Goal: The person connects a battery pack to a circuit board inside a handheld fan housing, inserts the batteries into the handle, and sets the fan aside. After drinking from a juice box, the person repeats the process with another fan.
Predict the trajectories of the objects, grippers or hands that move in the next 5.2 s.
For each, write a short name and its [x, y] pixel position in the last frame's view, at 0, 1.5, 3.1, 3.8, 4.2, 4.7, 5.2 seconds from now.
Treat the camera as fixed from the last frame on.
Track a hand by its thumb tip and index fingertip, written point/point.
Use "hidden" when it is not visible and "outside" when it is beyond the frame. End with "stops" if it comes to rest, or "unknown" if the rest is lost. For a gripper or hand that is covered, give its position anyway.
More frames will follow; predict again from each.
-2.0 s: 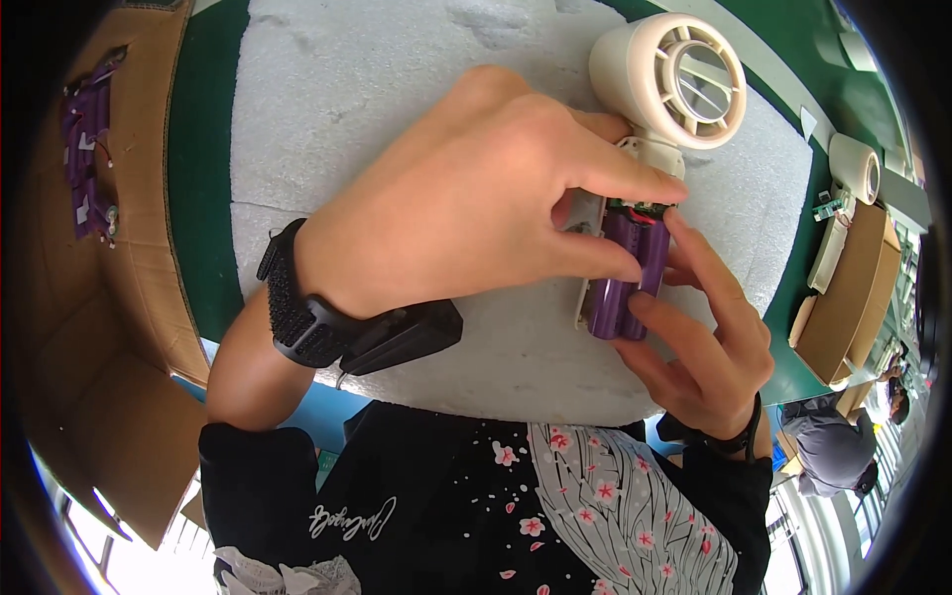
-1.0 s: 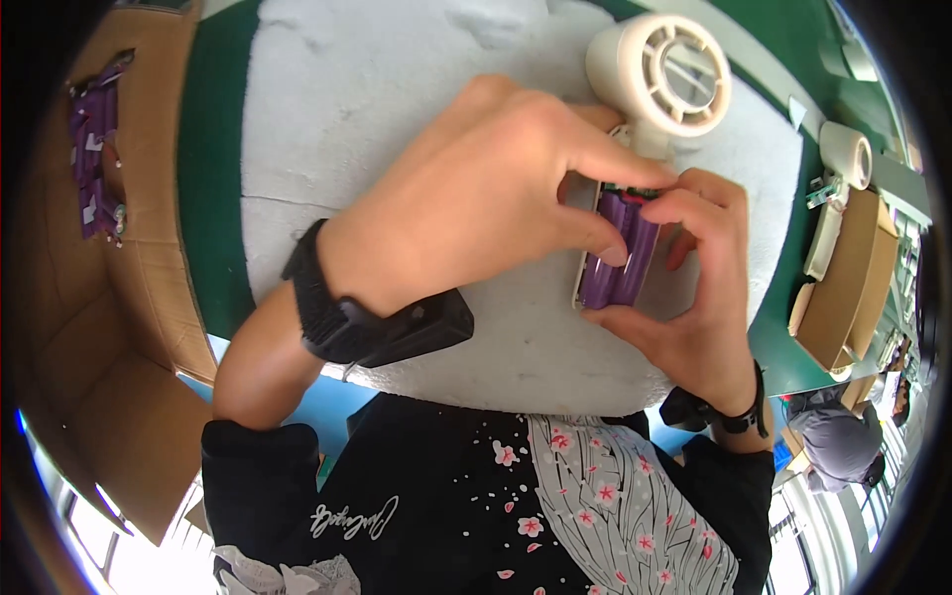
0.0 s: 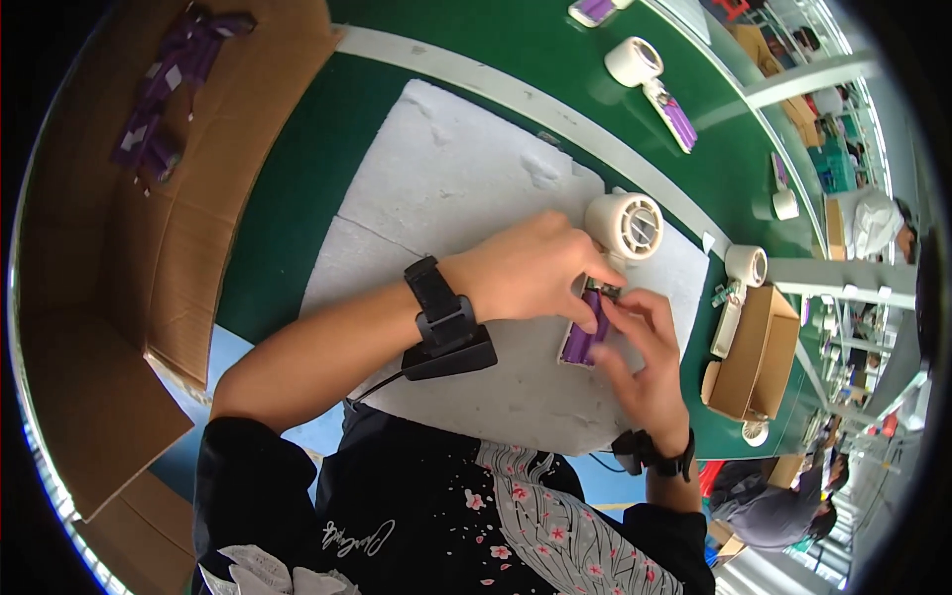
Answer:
cream handheld fan housing: [610, 271] [610, 24] stops
purple battery pack: [586, 329] [614, 52] stops
cream handheld fan housing: [738, 293] [737, 283] [619, 266] [623, 279] stops
purple battery pack: hidden [136, 160] [668, 299] [636, 353] [634, 345] stops
left hand: [583, 325]/[617, 283] [168, 158]/[161, 153] [573, 300]/[598, 261] [576, 307]/[604, 299] [584, 317]/[614, 300] [573, 313]/[609, 300] [579, 314]/[609, 314]
right hand: [595, 353]/[604, 306] [732, 301]/[765, 273] [624, 286]/[640, 278] [610, 315]/[631, 318] [602, 320]/[623, 312] [597, 337]/[615, 318] [598, 338]/[617, 318]

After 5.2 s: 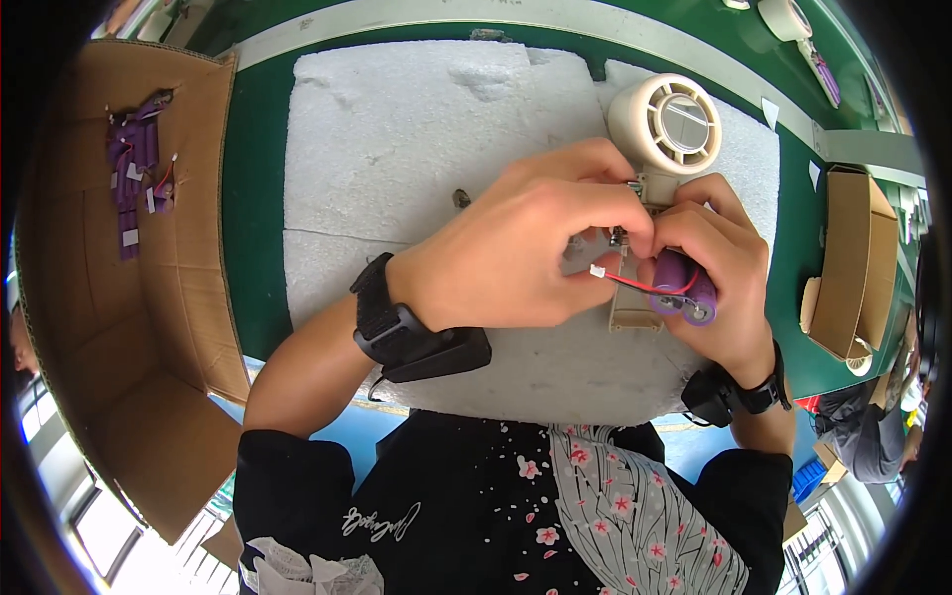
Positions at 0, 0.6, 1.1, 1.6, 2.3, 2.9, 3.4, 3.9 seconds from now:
purple battery pack: [683, 287] [685, 280] [735, 255] [712, 283] [691, 276] [695, 277] [699, 265] [703, 260]
left hand: [604, 249]/[639, 244] [606, 250]/[633, 235] [612, 246]/[625, 228] [631, 236]/[624, 221] [625, 226]/[611, 227] [593, 247]/[629, 206] [600, 242]/[622, 186] [606, 240]/[617, 181]
right hand: [643, 272]/[656, 247] [645, 260]/[656, 240] [699, 243]/[700, 221] [657, 249]/[659, 230] [638, 238]/[643, 221] [639, 242]/[638, 227] [647, 231]/[651, 222] [651, 227]/[658, 221]

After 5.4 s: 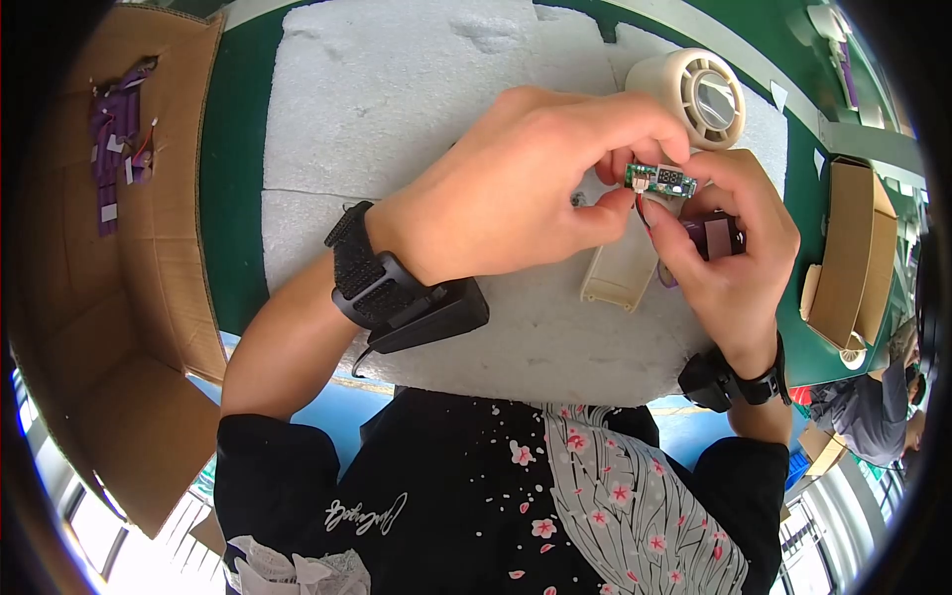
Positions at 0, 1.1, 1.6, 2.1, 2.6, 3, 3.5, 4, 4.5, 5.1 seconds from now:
left hand: [608, 191]/[675, 152] [614, 176]/[668, 162] [619, 178]/[669, 161] [618, 175]/[666, 162] [617, 175]/[661, 162] [618, 177]/[658, 159] [626, 203]/[673, 157] [622, 210]/[670, 159] [620, 206]/[663, 159] [640, 189]/[680, 169]
right hand: [651, 205]/[678, 163] [657, 195]/[689, 162] [652, 195]/[687, 166] [666, 187]/[689, 154] [654, 190]/[686, 158] [656, 189]/[688, 159] [670, 196]/[687, 181] stops

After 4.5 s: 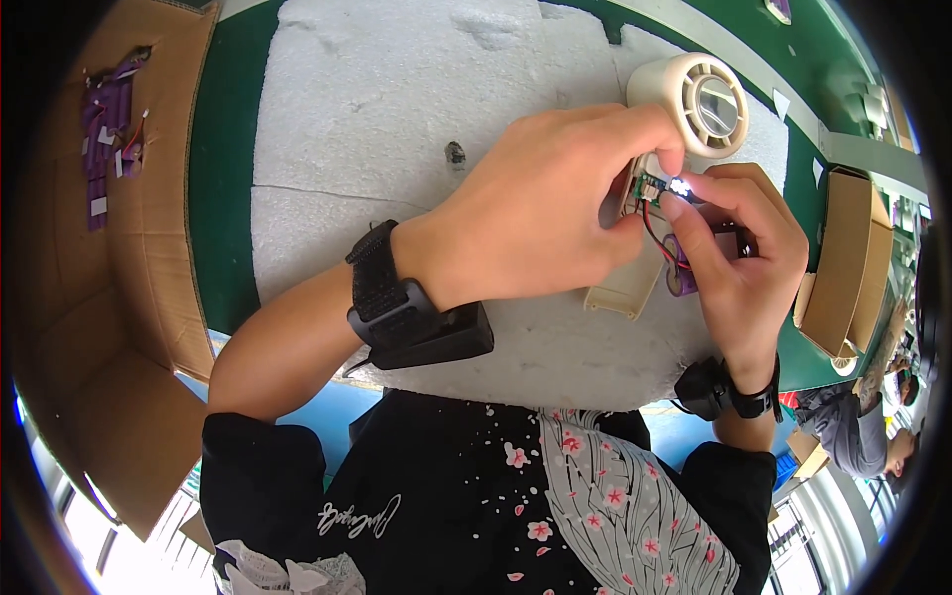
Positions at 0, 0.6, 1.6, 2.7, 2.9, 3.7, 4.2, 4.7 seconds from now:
cream handheld fan housing: [657, 173] [659, 175] [627, 125] [572, 101] [574, 101] [619, 113] stops
purple battery pack: [701, 259] [701, 260] [682, 219] [634, 204] [670, 186] [675, 191] stops
cream handheld fan housing: hidden hidden outside [828, 182] stops
white adhesive backing paper: hidden hidden [696, 220] [656, 216] [691, 194] [690, 177] [690, 180] [690, 186]
left hand: [618, 210]/[663, 164] [638, 194]/[680, 176] [590, 166]/[639, 143] [531, 139]/[575, 108] [530, 143]/[575, 111] [580, 153]/[632, 131] [588, 153]/[641, 130] [582, 161]/[637, 139]
right hand: [673, 203]/[686, 184] [672, 201]/[692, 185] outside [635, 233]/[642, 175] [657, 218]/[674, 175] [685, 228]/[687, 201] [697, 214]/[704, 190] [694, 226]/[701, 217]

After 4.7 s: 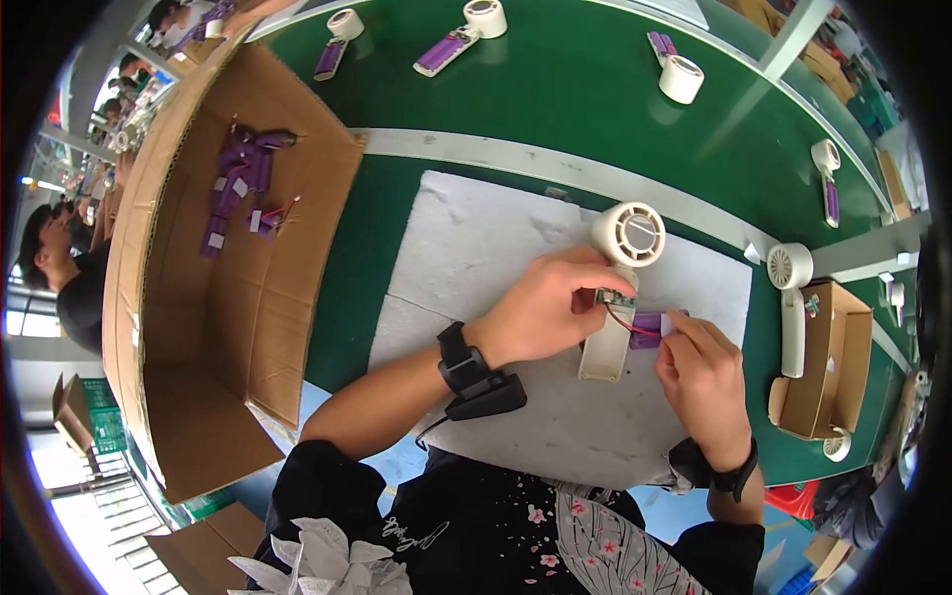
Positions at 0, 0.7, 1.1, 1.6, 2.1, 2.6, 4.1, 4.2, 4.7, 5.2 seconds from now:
cream handheld fan housing: [620, 281] [621, 278] [620, 271] [622, 273] [622, 274] [626, 274] [631, 271] [631, 269] [623, 280] [780, 143]
purple battery pack: [654, 330] [662, 328] [658, 330] [664, 364] [661, 363] [613, 356] [615, 339] [615, 338] [610, 338] [785, 167]
white adhesive backing paper: [666, 324] [876, 341] hidden hidden hidden hidden hidden hidden hidden hidden
left hand: [597, 312]/[631, 296] [598, 305]/[630, 291] [595, 304]/[630, 286] [600, 312]/[633, 287] [604, 310]/[634, 288] [603, 308]/[633, 294] [603, 339]/[634, 292] [603, 339]/[634, 291] [603, 335]/[631, 290] [600, 283]/[610, 254]
right hand: [672, 352]/[675, 345] [874, 324]/[880, 315] [651, 353]/[649, 298] [676, 405]/[652, 308] [672, 417]/[649, 309] [615, 402]/[622, 322] [609, 375]/[626, 298] [610, 373]/[626, 296] [603, 376]/[614, 314] [714, 251]/[734, 217]

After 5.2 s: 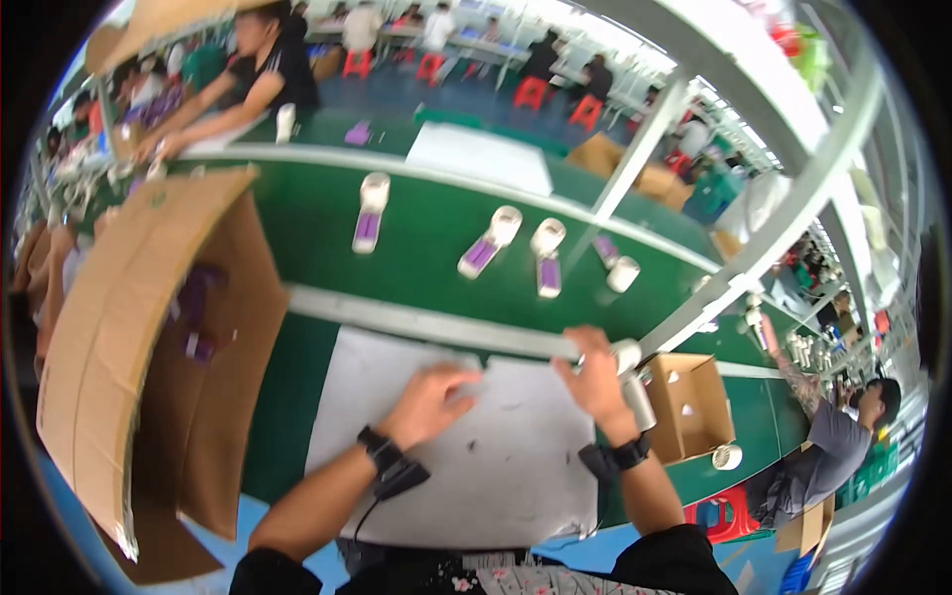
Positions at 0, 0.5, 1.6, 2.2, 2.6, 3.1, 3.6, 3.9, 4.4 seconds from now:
cream handheld fan housing: [631, 379] [631, 379] [586, 369] [512, 393] [510, 396] [507, 401] stops
purple battery pack: [199, 347] [199, 347] [200, 337] [306, 325] [559, 426] [519, 438] [535, 440] [530, 443] [527, 447]
left hand: [471, 403]/[476, 380] [472, 392]/[477, 377] [225, 340]/[213, 324] [318, 318]/[323, 317] [507, 416]/[514, 402] [483, 427]/[492, 409] [486, 435]/[499, 413] [475, 439]/[499, 422] [483, 436]/[502, 421]
right hand: [557, 362]/[568, 335] [540, 376]/[542, 367] [587, 390]/[583, 351] [516, 432]/[521, 394] [523, 435]/[536, 418] [506, 427]/[512, 418] [512, 435]/[518, 421] [510, 436]/[515, 424] [506, 440]/[508, 423]

